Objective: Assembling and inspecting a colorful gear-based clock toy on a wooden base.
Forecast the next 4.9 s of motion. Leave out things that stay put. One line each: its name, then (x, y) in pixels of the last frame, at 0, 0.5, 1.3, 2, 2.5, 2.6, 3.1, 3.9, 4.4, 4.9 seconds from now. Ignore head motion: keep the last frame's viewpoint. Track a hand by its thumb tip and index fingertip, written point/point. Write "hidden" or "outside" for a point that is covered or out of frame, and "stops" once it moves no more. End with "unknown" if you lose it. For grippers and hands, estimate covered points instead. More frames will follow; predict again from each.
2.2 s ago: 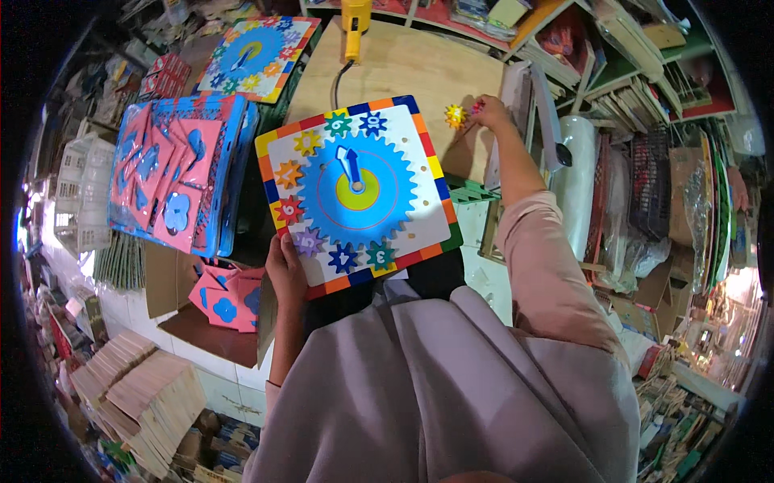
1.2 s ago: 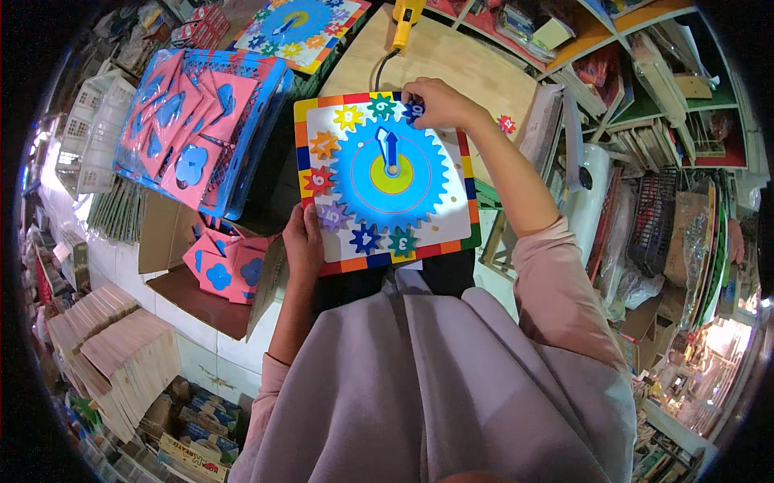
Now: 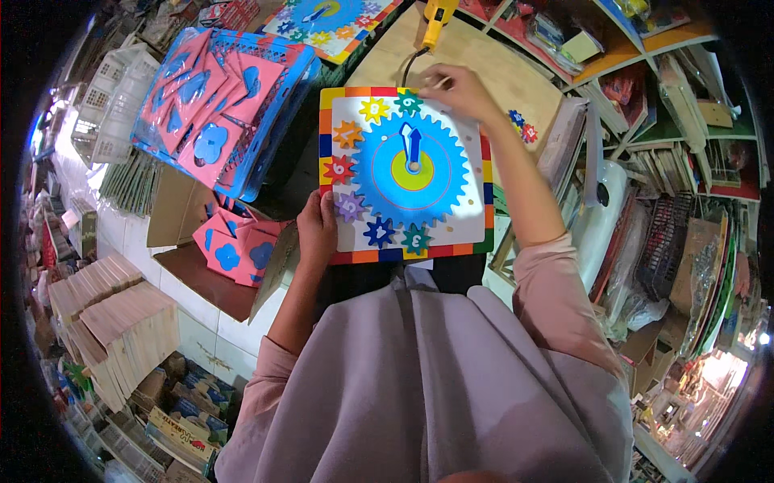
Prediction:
green number 9 gear: (408, 104) (404, 97) (344, 132) hidden hidden hidden hidden hidden hidden hidden
yellow number 8 gear: (375, 110) (375, 110) (343, 129) (334, 174) (343, 210) (344, 210) (345, 205) (509, 121) (483, 95) (485, 92)
left hand: (328, 193)/(331, 194) (334, 190)/(337, 191) (339, 189)/(341, 192) (332, 188)/(342, 191) (329, 187)/(344, 187) (330, 186)/(344, 186) (331, 187)/(344, 189) (330, 188)/(340, 192) stops
right hand: (421, 96)/(425, 78) (389, 95)/(402, 86) (353, 145)/(343, 125) (344, 180)/(334, 166) (351, 217)/(334, 198) (354, 214)/(332, 195) (352, 218)/(337, 194) (504, 130)/(513, 119) (480, 104)/(482, 93) (477, 99)/(486, 91)

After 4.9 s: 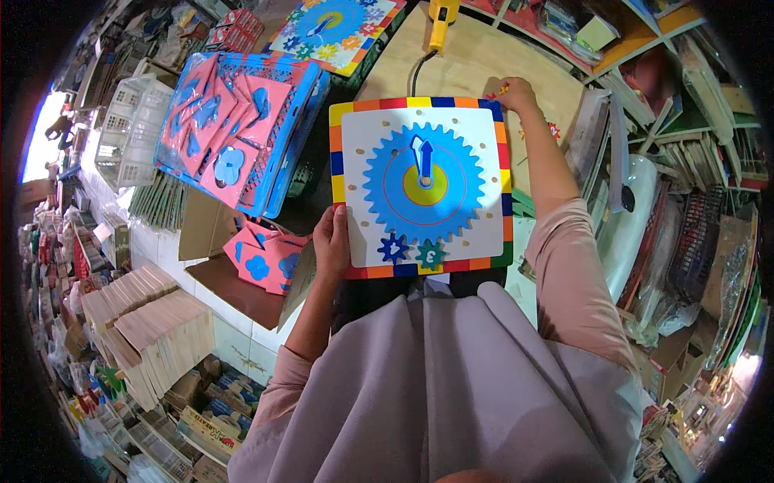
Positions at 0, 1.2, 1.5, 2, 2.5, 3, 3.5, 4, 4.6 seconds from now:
gear clock board with multicolored border: (422, 185) (432, 177) (427, 178) (428, 177) (427, 181) (428, 182) (428, 180) (428, 180) (437, 179)
yellow number 8 gear: (503, 89) hidden hidden hidden (511, 104) stops
blue number 4 gear: (393, 248) (395, 256) (443, 254) (434, 261) (551, 140) (546, 157) stops
left hand: (341, 207)/(352, 208) (352, 195)/(360, 201) (349, 196)/(357, 200) (349, 197)/(357, 198) (347, 196)/(358, 198) (370, 204)/(360, 200) (373, 206)/(355, 194) (372, 211)/(368, 183) (372, 206)/(362, 181)
right hand: (495, 98)/(503, 88) (409, 261)/(388, 241) (447, 262)/(429, 239) (448, 266)/(428, 252) (542, 146)/(550, 130) (484, 167)/(487, 150) (480, 171)/(493, 158) (473, 169)/(478, 153) (492, 176)/(498, 158)

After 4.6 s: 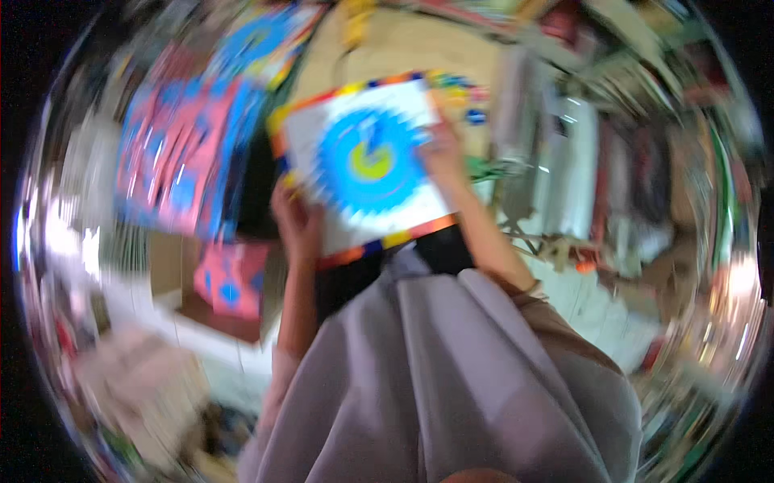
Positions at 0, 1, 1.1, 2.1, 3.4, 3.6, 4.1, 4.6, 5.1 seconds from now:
gear clock board with multicolored border: (366, 164) (354, 173) (354, 173) (367, 178) (368, 180) (367, 177) (380, 174) (375, 175) (371, 176)
small dark reddish cloth: hidden hidden hidden outside outside outside (402, 65) (421, 75) (409, 84)
left hand: (314, 206)/(299, 184) (288, 190)/(288, 185) (288, 191)/(288, 186) (303, 211)/(293, 198) (302, 213)/(290, 203) (304, 210)/(293, 199) (313, 193)/(308, 186) (309, 197)/(302, 188) (305, 199)/(298, 190)
right hand: (417, 149)/(418, 131) (611, 207)/(614, 205) (609, 196)/(613, 193) outside outside outside (397, 59)/(394, 57) (427, 77)/(415, 71) (421, 97)/(408, 89)

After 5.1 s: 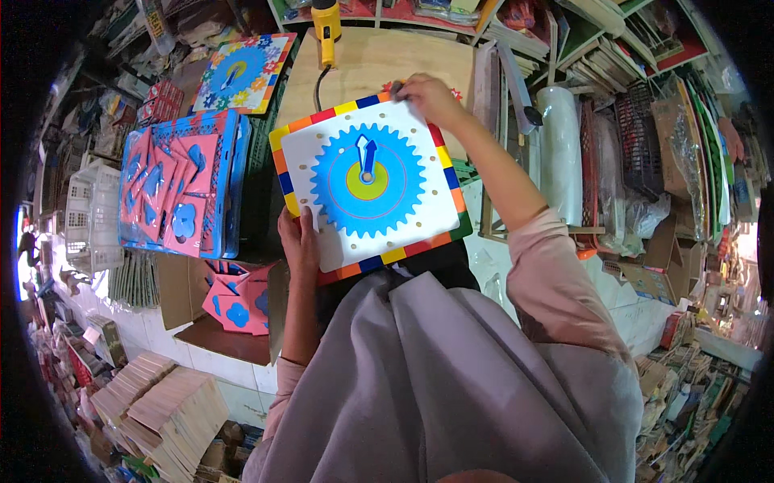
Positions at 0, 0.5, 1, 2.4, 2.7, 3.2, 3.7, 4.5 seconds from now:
small dark reddish cloth: (398, 91) (429, 125) (447, 172) (435, 203) (434, 205) (411, 228) (436, 225) (465, 189)
left hand: (305, 210)/(298, 202) (303, 207)/(302, 201) (304, 203)/(303, 197) (306, 203)/(306, 198) (306, 202)/(307, 198) (311, 201)/(308, 198) (310, 202)/(306, 197) (337, 208)/(303, 195)
right hand: (411, 103)/(397, 96) (438, 141)/(428, 134) (448, 191)/(443, 179) (439, 220)/(425, 201) (440, 222)/(424, 203) (413, 249)/(399, 231) (443, 245)/(427, 227) (472, 207)/(462, 188)

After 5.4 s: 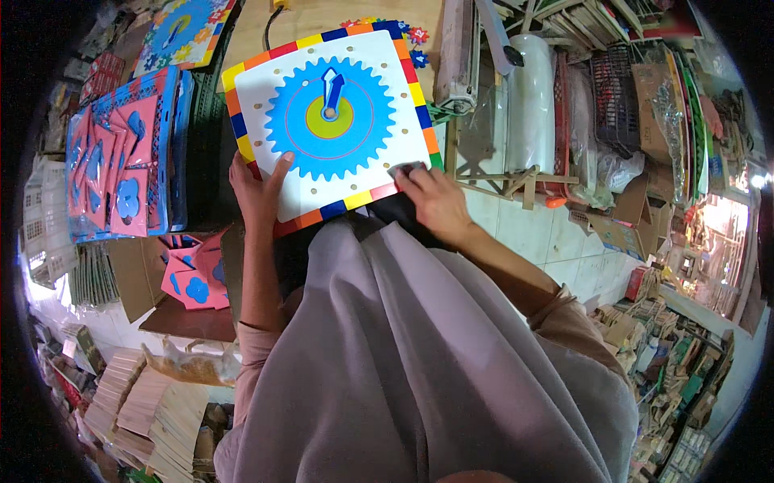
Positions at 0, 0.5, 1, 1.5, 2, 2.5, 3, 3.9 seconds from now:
small dark reddish cloth: (408, 170) (426, 132) (390, 44) (299, 37) (289, 53) (232, 71) (230, 96) (257, 172)
left hand: (290, 156)/(249, 147) (290, 156)/(249, 144) (292, 165)/(242, 151) (299, 164)/(243, 152) (303, 161)/(250, 147) (310, 156)/(263, 140) (308, 162)/(257, 147) (222, 181)/(261, 141)
right hand: (416, 189)/(399, 171) (436, 149)/(418, 133) (402, 46)/(388, 41) (307, 35)/(291, 41) (297, 52)/(286, 59) (242, 68)/(231, 72) (251, 101)/(232, 108) (283, 179)/(266, 175)

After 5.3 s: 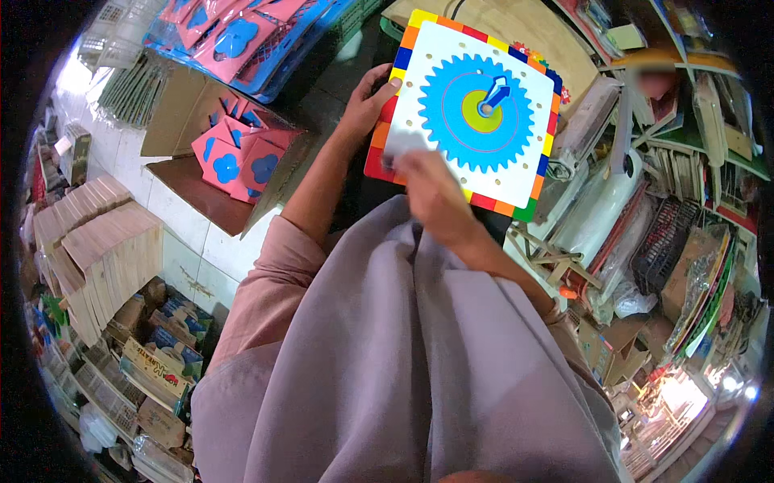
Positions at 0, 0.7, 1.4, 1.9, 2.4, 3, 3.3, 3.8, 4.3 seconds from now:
small dark reddish cloth: (392, 161) (418, 166) (402, 150) (397, 119) (380, 140) (407, 73) (447, 39) (468, 54) (502, 28)
right hand: (406, 185)/(394, 167) (428, 191)/(422, 174) (408, 186)/(406, 161) (393, 152)/(393, 128) (395, 131)/(397, 121) (419, 80)/(415, 73) (463, 38)/(454, 29) (484, 55)/(470, 52) (506, 31)/(503, 23)

